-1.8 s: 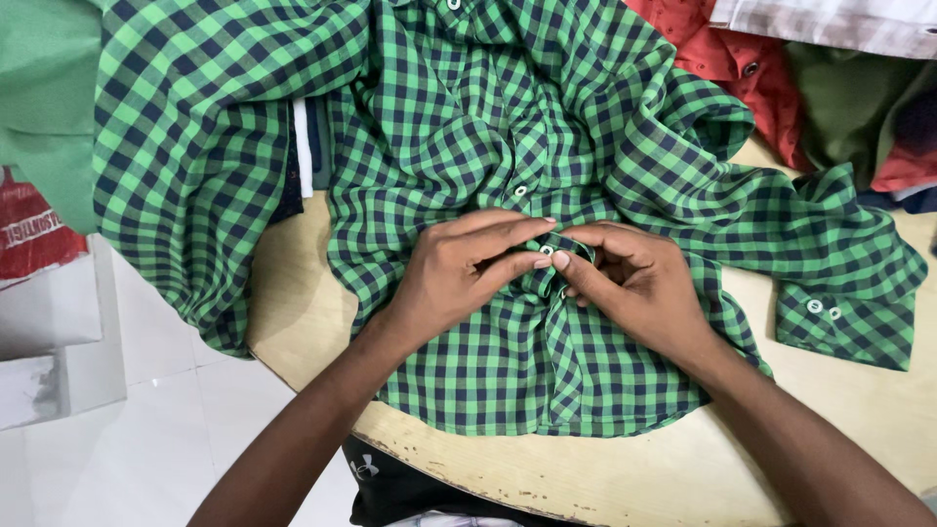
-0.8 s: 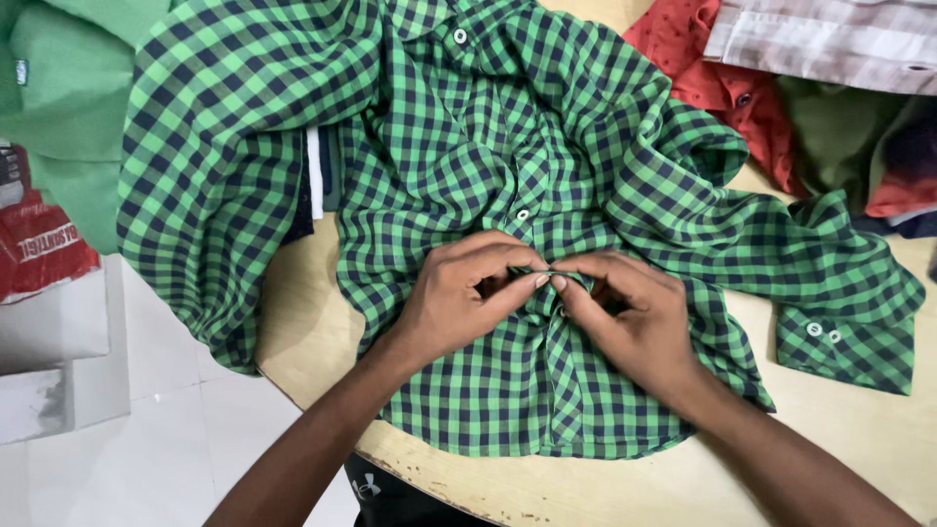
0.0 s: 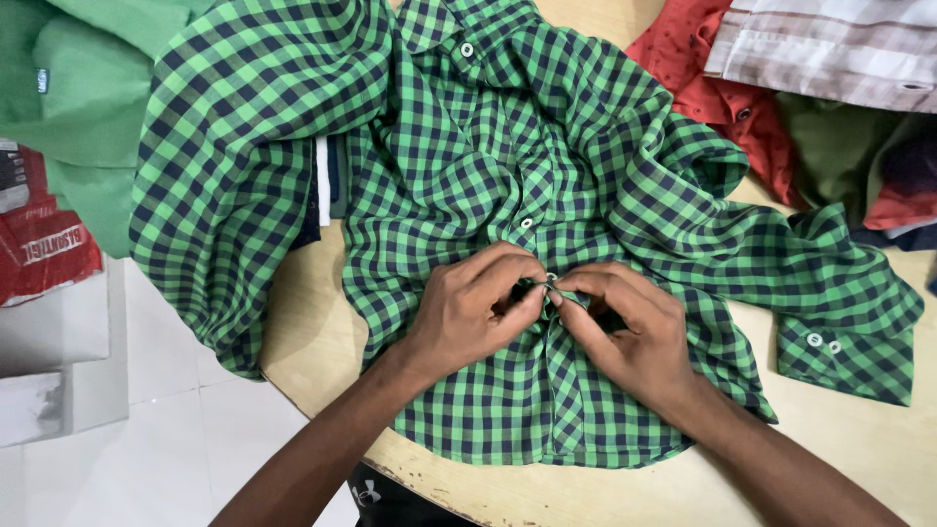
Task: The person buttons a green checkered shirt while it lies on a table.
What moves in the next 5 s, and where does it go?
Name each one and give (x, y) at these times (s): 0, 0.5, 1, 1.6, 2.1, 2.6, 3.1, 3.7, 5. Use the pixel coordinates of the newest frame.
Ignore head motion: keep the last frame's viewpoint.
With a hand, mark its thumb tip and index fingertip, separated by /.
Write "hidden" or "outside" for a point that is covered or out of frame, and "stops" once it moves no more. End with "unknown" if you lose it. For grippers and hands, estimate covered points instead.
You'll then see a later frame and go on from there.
green checkered shirt: (518, 222) (524, 221) (522, 222) (539, 241) (551, 283) (557, 303) (560, 302) (561, 298) (554, 289)
left hand: (539, 293)/(536, 274) (550, 301)/(547, 285) (549, 295)/(546, 282) (547, 280)/(532, 259) (532, 251)/(503, 256) (531, 258)/(525, 245) (549, 278)/(525, 235) (545, 268)/(510, 226) (489, 219)/(478, 219)
right hand: (563, 301)/(564, 282) (589, 282)/(574, 270) (570, 293)/(559, 278) (573, 305)/(578, 288) (596, 350)/(605, 332) (621, 329)/(630, 316) (548, 239)/(569, 212) (574, 228)/(581, 211) (581, 211)/(581, 201)

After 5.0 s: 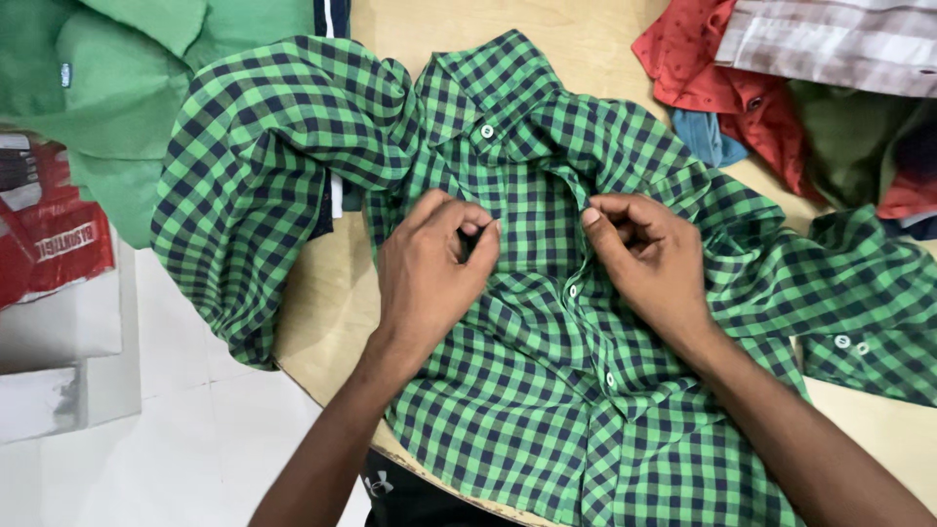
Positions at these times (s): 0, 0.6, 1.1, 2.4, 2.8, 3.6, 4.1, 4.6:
left hand: (496, 227)/(485, 227) (566, 206)/(572, 209) (570, 211)/(577, 211) (570, 208)/(577, 206) (575, 216)/(583, 209) (573, 217)/(580, 215) stops
right hand: (590, 216)/(589, 205) (595, 219)/(586, 206) (596, 225)/(592, 204) (600, 214)/(591, 207) (592, 220)/(593, 210) (599, 218)/(590, 207) (594, 221)/(584, 207) (607, 208)/(621, 174)

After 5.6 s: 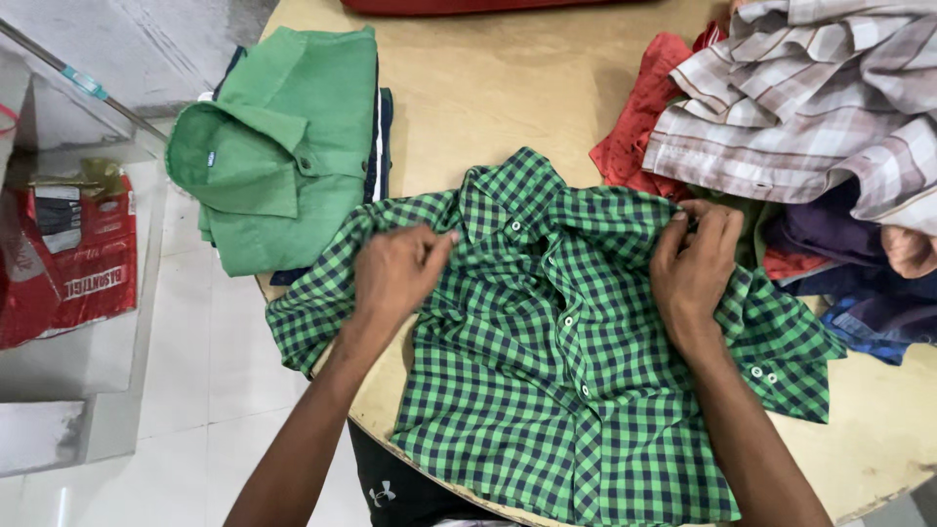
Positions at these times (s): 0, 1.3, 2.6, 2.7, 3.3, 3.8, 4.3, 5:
left hand: (449, 237)/(429, 254) (586, 252)/(576, 237) (527, 212)/(529, 194) (527, 214)/(529, 198) (521, 216)/(530, 203) (515, 195)/(519, 183) (506, 184)/(506, 172) (430, 244)/(431, 227)
right hand: (681, 215)/(687, 207) (598, 251)/(606, 231) (582, 261)/(603, 226) (595, 252)/(606, 231) (640, 234)/(617, 261) (610, 238)/(621, 229) (611, 235)/(610, 232) (618, 224)/(623, 206)

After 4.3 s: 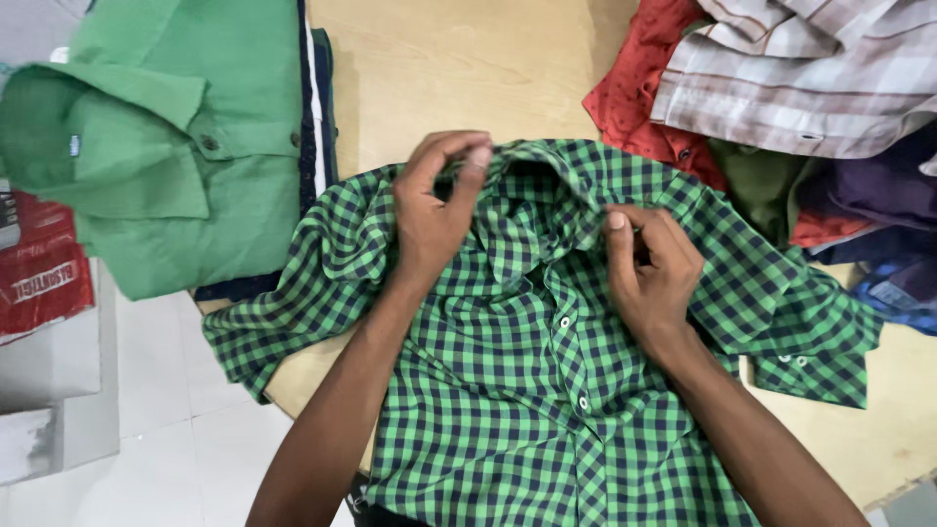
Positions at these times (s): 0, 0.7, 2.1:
green checkered shirt: (555, 343) (552, 336) (559, 323)
left hand: (482, 153)/(482, 137) (392, 233)/(391, 210) (388, 171)/(368, 181)
right hand: (615, 213)/(614, 208) (623, 196)/(631, 174) (686, 151)/(694, 141)

